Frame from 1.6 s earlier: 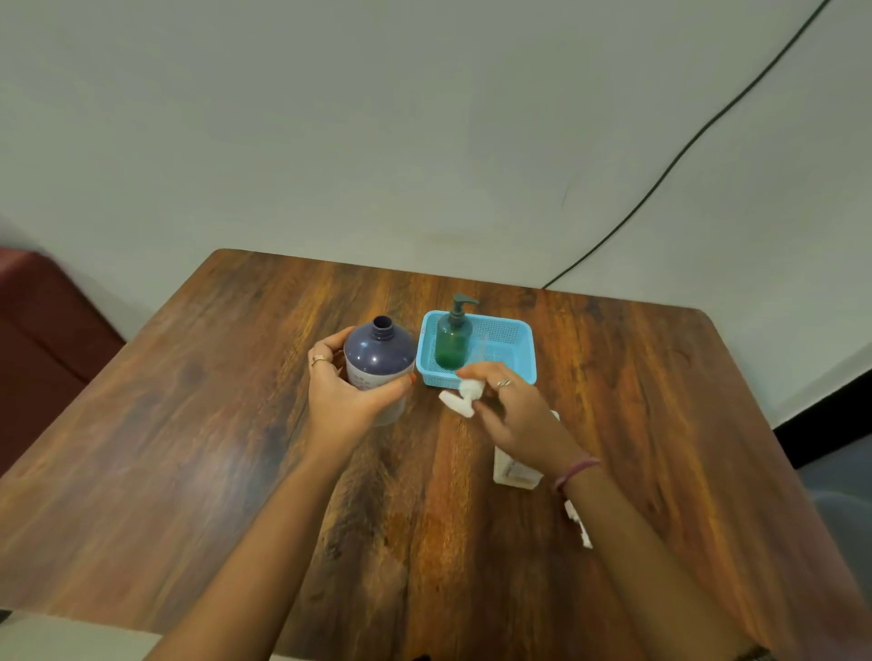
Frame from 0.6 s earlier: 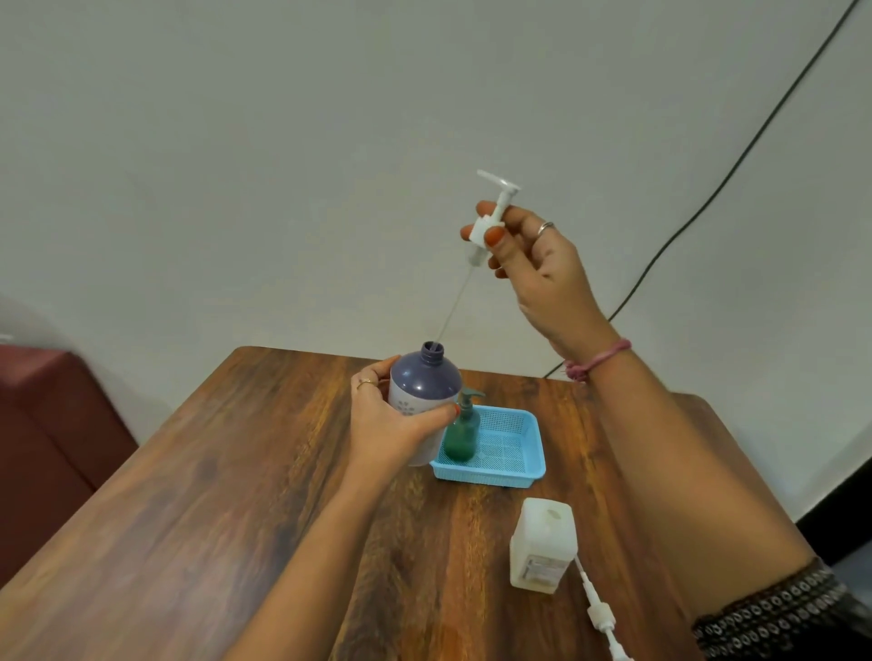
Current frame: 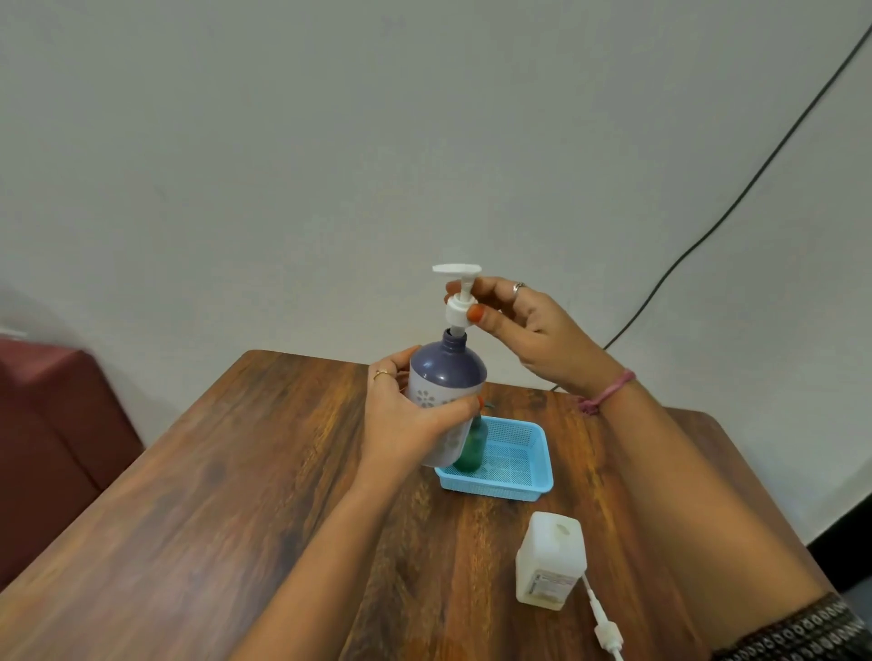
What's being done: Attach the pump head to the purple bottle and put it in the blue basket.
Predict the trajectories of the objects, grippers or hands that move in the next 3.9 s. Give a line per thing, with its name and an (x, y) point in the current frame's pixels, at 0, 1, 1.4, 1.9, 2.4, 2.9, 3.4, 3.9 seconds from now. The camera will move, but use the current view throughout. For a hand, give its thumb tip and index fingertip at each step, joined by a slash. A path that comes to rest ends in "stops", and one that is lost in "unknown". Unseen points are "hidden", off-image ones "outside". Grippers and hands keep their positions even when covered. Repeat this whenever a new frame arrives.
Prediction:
purple bottle with white label: (446, 395) (451, 401) (460, 407) (460, 413) (454, 416) (446, 422) (452, 431) (451, 431)
white pump head with thin tube: (462, 303) (465, 323) (476, 327) (472, 333) (468, 338) (460, 348) (463, 358) (466, 359)
left hand: (480, 405)/(424, 348) (489, 400)/(427, 349) (498, 407)/(435, 355) (499, 414)/(433, 363) (492, 416)/(427, 364) (488, 424)/(421, 377) (492, 436)/(433, 383) (494, 436)/(434, 392)
right hand: (472, 312)/(453, 286) (456, 339)/(448, 309) (457, 350)/(462, 321) (446, 364)/(445, 325) (465, 362)/(443, 330) (436, 376)/(452, 351) (443, 378)/(433, 352) (439, 377)/(437, 356)

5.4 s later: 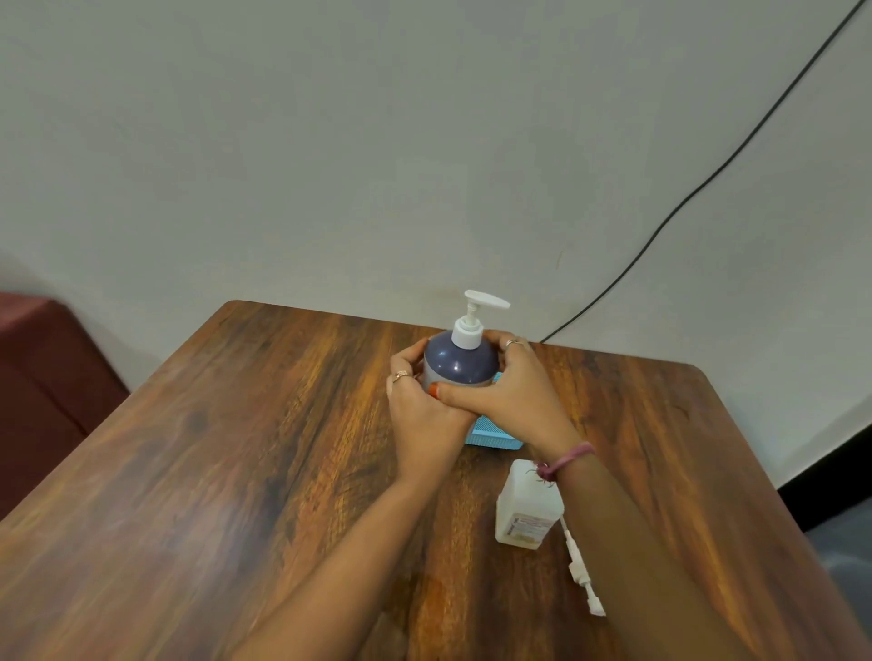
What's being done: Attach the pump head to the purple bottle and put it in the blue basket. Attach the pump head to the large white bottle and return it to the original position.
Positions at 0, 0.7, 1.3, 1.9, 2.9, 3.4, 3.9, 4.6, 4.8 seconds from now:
purple bottle with white label: (459, 376) (514, 377) (503, 395) (505, 401) (505, 401) (505, 401) (505, 401) hidden hidden
white pump head with thin tube: (470, 320) (519, 339) (511, 362) (514, 367) (514, 367) (514, 367) (514, 367) hidden hidden
large white square bottle: (527, 507) (527, 507) (527, 507) (527, 507) (457, 488) (434, 483) (447, 487) (480, 472) (482, 474)
white pump head with cream collar: (579, 571) (579, 571) (579, 571) (579, 571) (591, 504) (606, 399) (570, 389) (516, 395) (514, 390)
left hand: (496, 389)/(434, 341) (459, 451)/(451, 421) (482, 451)/(476, 430) (503, 514)/(482, 452) (483, 507)/(454, 446) (452, 494)/(432, 431) (471, 504)/(446, 431) (499, 479)/(471, 402) (507, 482)/(476, 410)
right hand: (433, 390)/(466, 332) (500, 385)/(516, 354) (497, 406)/(509, 373) (562, 439)/(555, 423) (593, 512)/(582, 488) (624, 400)/(599, 379) (583, 394)/(568, 369) (530, 407)/(503, 382) (525, 402)/(499, 377)

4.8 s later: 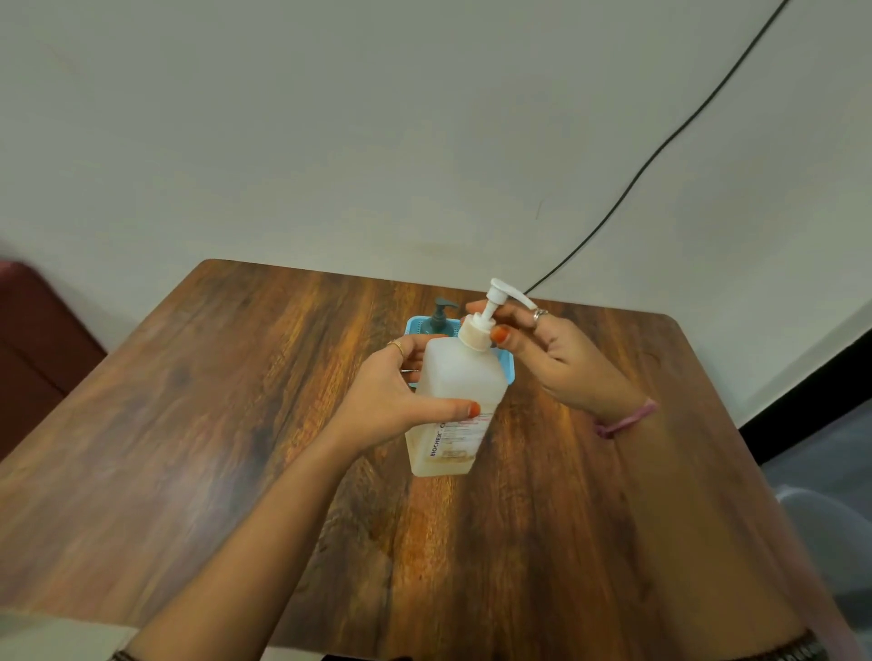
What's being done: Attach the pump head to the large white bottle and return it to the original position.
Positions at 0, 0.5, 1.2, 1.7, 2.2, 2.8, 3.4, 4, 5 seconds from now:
large white square bottle: (455, 405) (465, 401) (465, 386) (469, 376) (468, 375) (473, 377) (477, 377) (481, 388) (482, 411)
white pump head with cream collar: (482, 320) (501, 300) (512, 288) (520, 289) (514, 289) (516, 297) (521, 294) (535, 307) (527, 315)
left hand: (476, 405)/(449, 345) (484, 397)/(469, 334) (494, 377)/(473, 316) (503, 375)/(476, 308) (497, 377)/(473, 310) (500, 384)/(481, 319) (507, 381)/(478, 319) (523, 394)/(490, 329) (504, 411)/(493, 345)
right hand: (492, 331)/(469, 309) (497, 327)/(484, 289) (513, 310)/(498, 270) (491, 317)/(515, 287) (479, 311)/(503, 291) (504, 318)/(491, 280) (494, 307)/(508, 277) (490, 307)/(512, 294) (503, 325)/(492, 304)

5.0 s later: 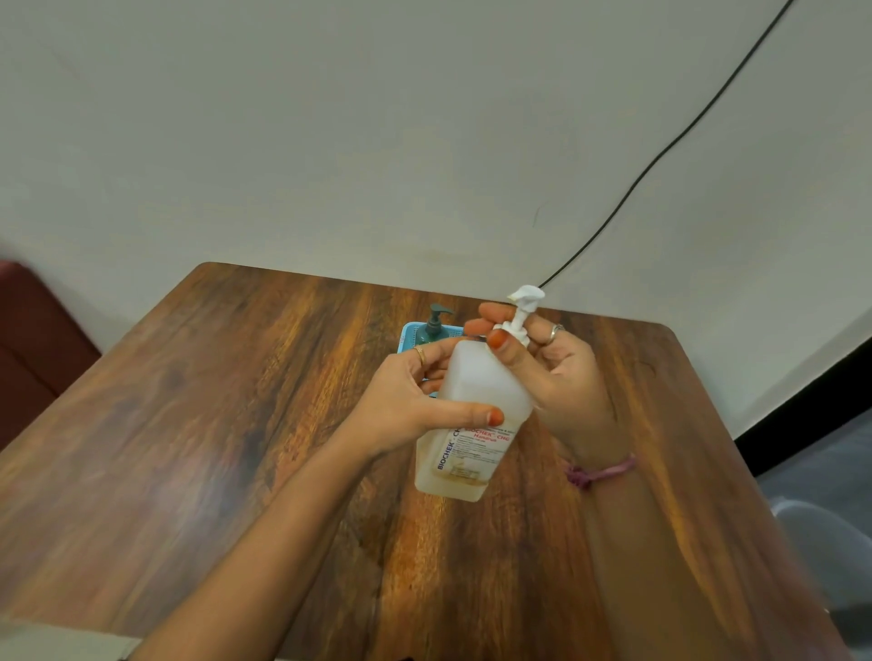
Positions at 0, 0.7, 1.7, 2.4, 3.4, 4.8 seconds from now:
large white square bottle: (471, 418) (465, 400) (452, 377) (460, 363) (667, 354) (672, 343)
white pump head with cream collar: (516, 322) (497, 313) (473, 290) (479, 295) (677, 317) (683, 315)
left hand: (494, 419)/(484, 352) (485, 405)/(475, 342) (463, 374)/(446, 320) (456, 347)/(456, 317) (677, 349)/(644, 332) (678, 342)/(649, 332)
right hand: (493, 332)/(482, 310) (510, 291)/(490, 290) (479, 369)/(495, 325) (473, 374)/(499, 330) (683, 349)/(684, 335) (693, 339)/(691, 333)

